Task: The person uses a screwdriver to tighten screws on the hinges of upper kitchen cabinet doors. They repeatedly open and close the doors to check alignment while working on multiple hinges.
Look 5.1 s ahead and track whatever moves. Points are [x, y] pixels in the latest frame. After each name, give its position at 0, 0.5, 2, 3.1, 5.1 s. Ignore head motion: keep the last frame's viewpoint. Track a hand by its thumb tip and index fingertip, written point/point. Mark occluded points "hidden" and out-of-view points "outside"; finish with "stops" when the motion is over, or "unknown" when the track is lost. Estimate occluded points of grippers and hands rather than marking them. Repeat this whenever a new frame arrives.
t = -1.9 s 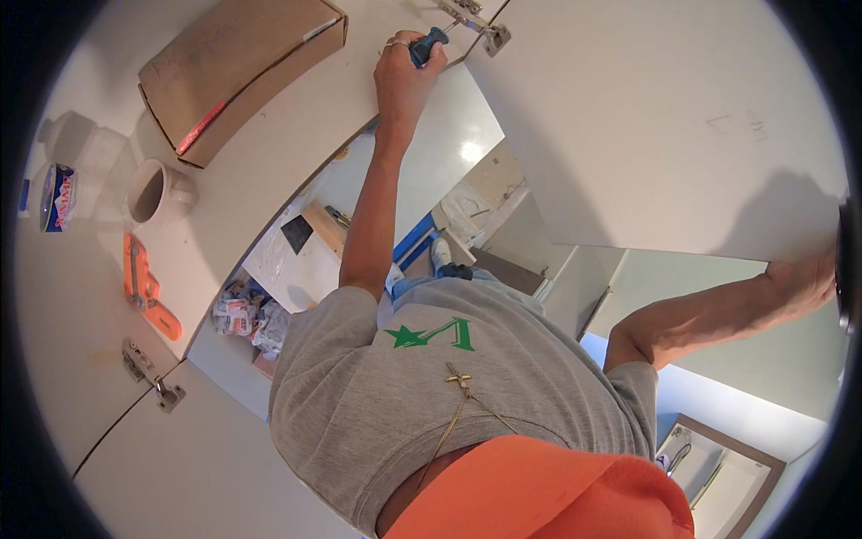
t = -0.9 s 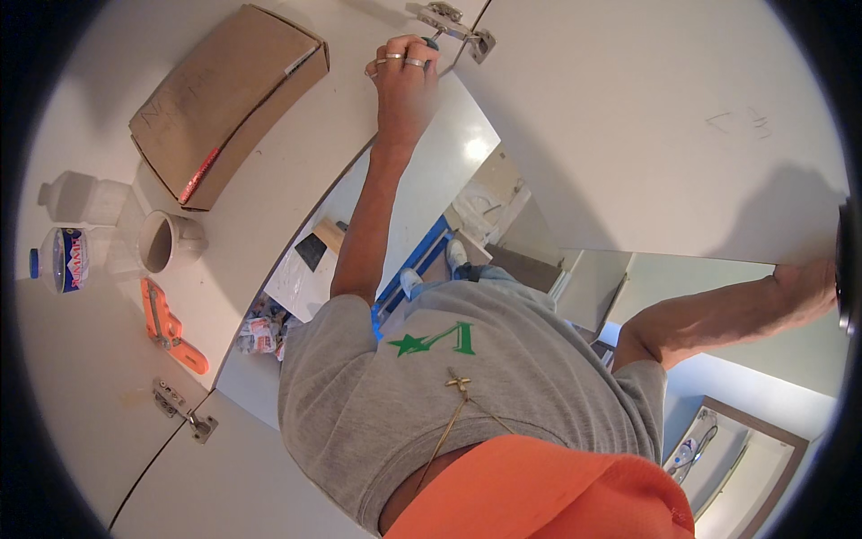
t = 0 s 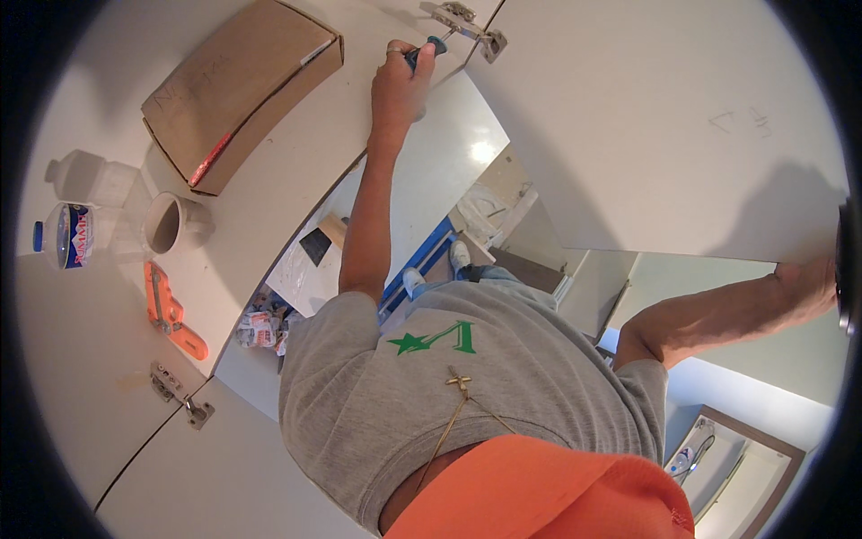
stubby blue and black screwdriver: [428, 50] [428, 50] [382, 69] stops
left hand: [433, 51]/[410, 52] [435, 48]/[408, 49] [432, 19]/[426, 20] outside outside

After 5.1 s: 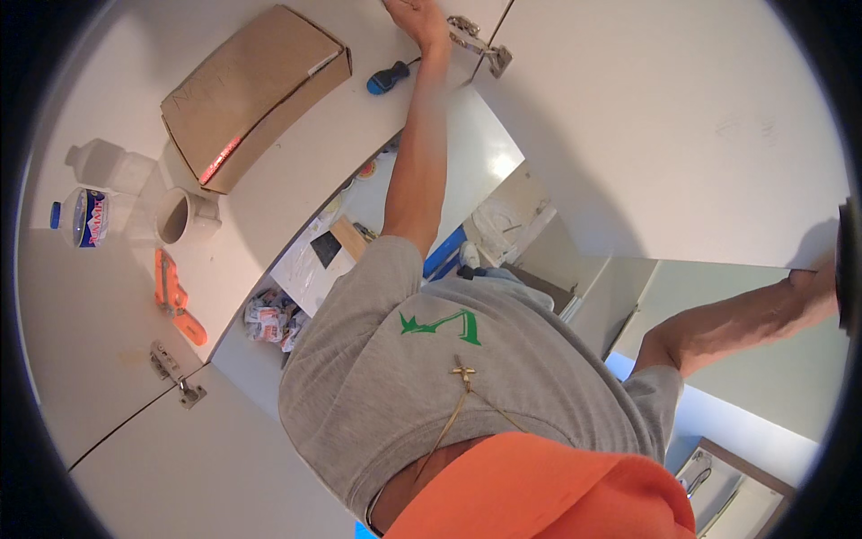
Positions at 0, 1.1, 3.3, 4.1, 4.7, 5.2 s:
white cabinet door with pencil marks: [667, 135] [759, 78] [665, 124] [665, 115] [662, 117] [668, 122]
left hand: outside outside [407, 26]/[400, 17] outside [380, 86]/[370, 68] [419, 81]/[404, 68]

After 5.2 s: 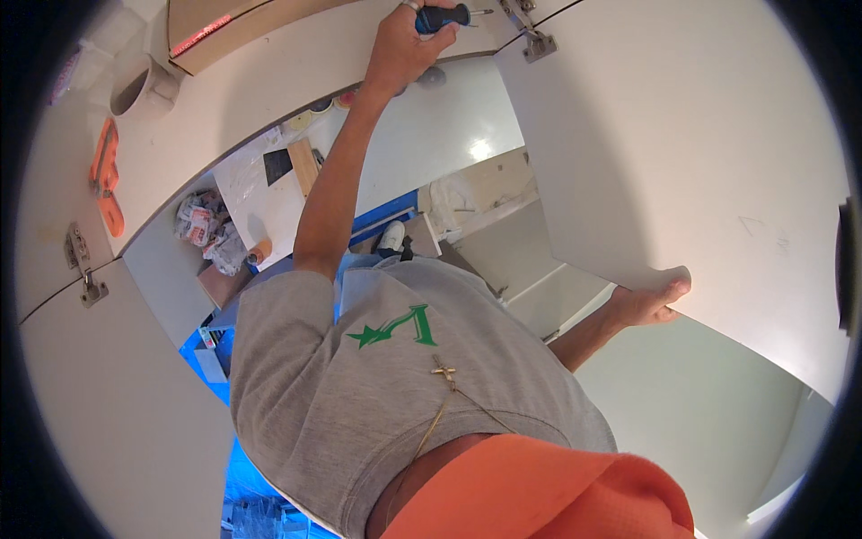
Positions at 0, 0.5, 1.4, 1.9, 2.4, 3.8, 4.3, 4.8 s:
stubby blue and black screwdriver: [446, 18] [457, 17] [471, 24] [460, 17] [471, 20] [481, 14] [465, 7] outside
white cabinet door with pencil marks: [680, 182] [682, 175] [667, 182] [669, 177] [699, 176] [699, 176] [697, 178] [698, 192]
left hand: [453, 27]/[446, 7] [470, 25]/[459, 9] [470, 38]/[472, 19] [471, 18]/[451, 19] [472, 33]/[467, 5] [494, 27]/[474, 2] [473, 17]/[455, 2] outside
right hand: [680, 278]/[670, 279] [681, 275]/[674, 272] [679, 280]/[671, 278] [681, 276]/[672, 271] [690, 274]/[678, 269] [688, 276]/[676, 268] [685, 276]/[681, 265] [680, 279]/[680, 273]

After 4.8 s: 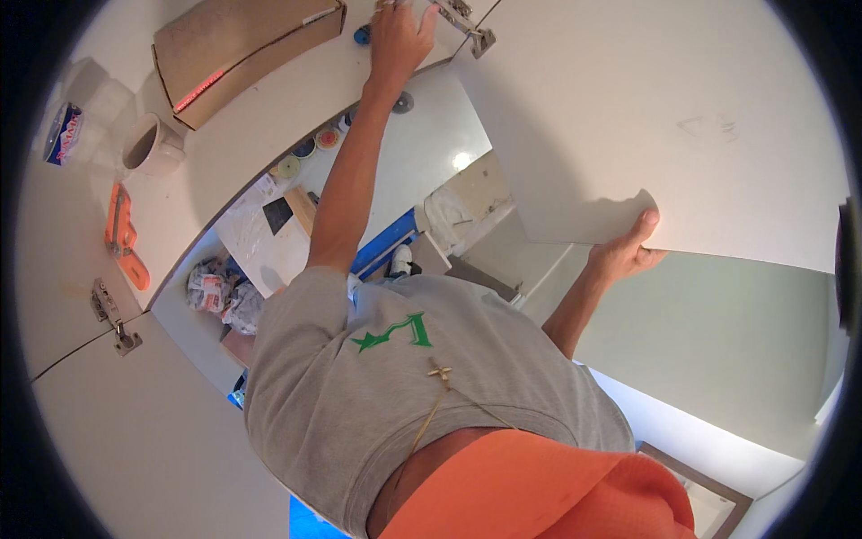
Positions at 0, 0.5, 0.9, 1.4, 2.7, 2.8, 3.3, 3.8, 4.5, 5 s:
white cabinet door with pencil marks: [646, 128] [639, 123] [646, 130] [637, 145] [626, 152] [624, 157] [604, 168] [597, 179] [599, 182] [606, 152]
left hand: [436, 5]/outside [451, 5]/outside outside outside outside outside outside/[427, 10] outside/[421, 13] outside/[428, 8] outside
right hand: [654, 209]/[657, 207] [656, 214]/[650, 210] [645, 217]/[634, 215] [638, 224]/[622, 229] [642, 259]/[635, 248] [641, 261]/[634, 251] [630, 272]/[624, 260] [657, 297]/[626, 294] [642, 290]/[627, 283] [638, 242]/[631, 235]

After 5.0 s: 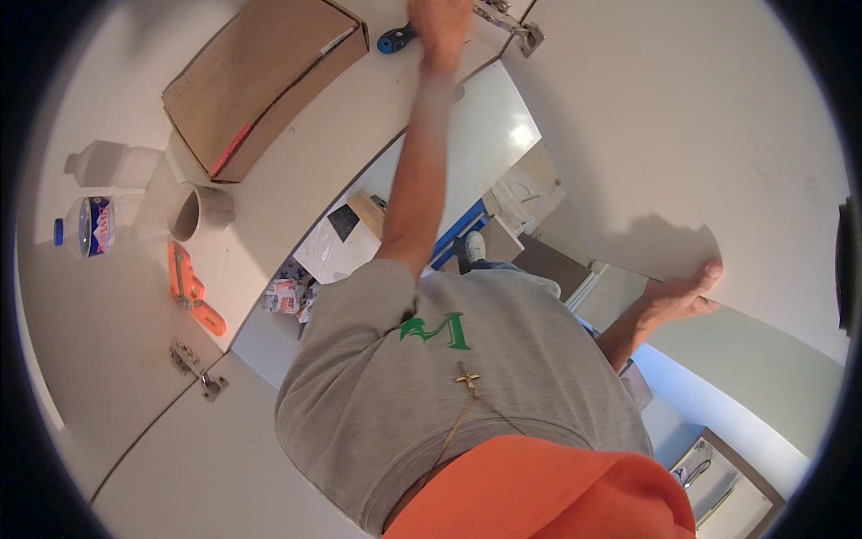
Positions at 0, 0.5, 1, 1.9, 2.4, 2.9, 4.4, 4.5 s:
stubby blue and black screwdriver: [399, 38] [421, 44] [451, 41] stops
white cabinet door with pencil marks: [680, 155] [695, 160] stops
left hand: outside [430, 47]/[413, 34] [473, 40]/[446, 32] [467, 44]/[453, 32] [475, 47]/[454, 29] [462, 44]/[445, 28] [477, 41]/[450, 2] [476, 40]/[450, 1]
right hand: [714, 261]/[707, 244] [709, 243]/[705, 231] stops

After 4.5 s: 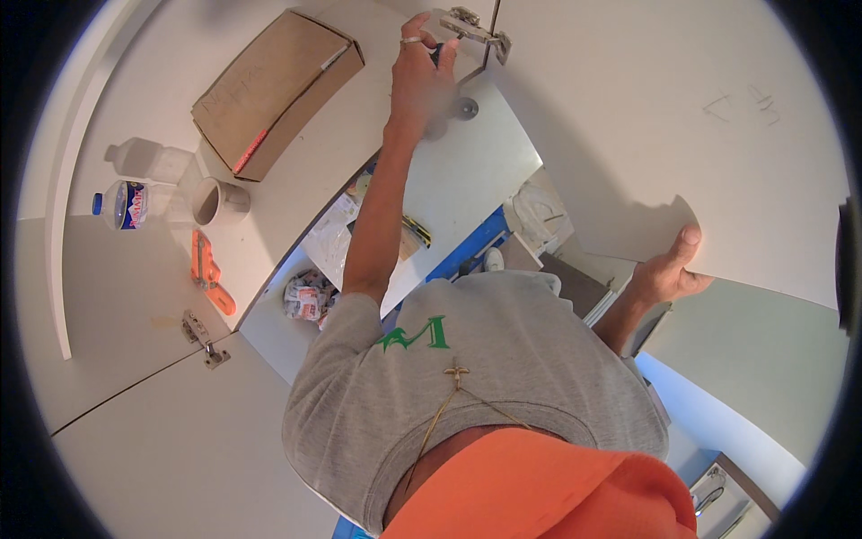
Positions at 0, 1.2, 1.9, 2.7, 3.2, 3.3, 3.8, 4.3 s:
stubby blue and black screwdriver: [440, 53] [390, 69] [390, 69] [390, 69] [392, 60] [392, 59] [434, 55] [439, 54]
white cabinet door with pencil marks: [673, 137] [678, 109] [682, 124] [672, 128] [677, 126] stops
left hand: [458, 53]/[432, 20] [441, 1]/outside outside outside [404, 64]/[383, 51] [410, 63]/[392, 51] [445, 56]/[429, 42] [449, 54]/[432, 43]
right hand: [691, 226]/[699, 217] [708, 218]/[718, 213] [706, 225]/[715, 216] [703, 232]/[698, 223] [703, 219]/[713, 213] [705, 219]/[712, 214] [704, 219]/[706, 211] [701, 220]/[716, 208]

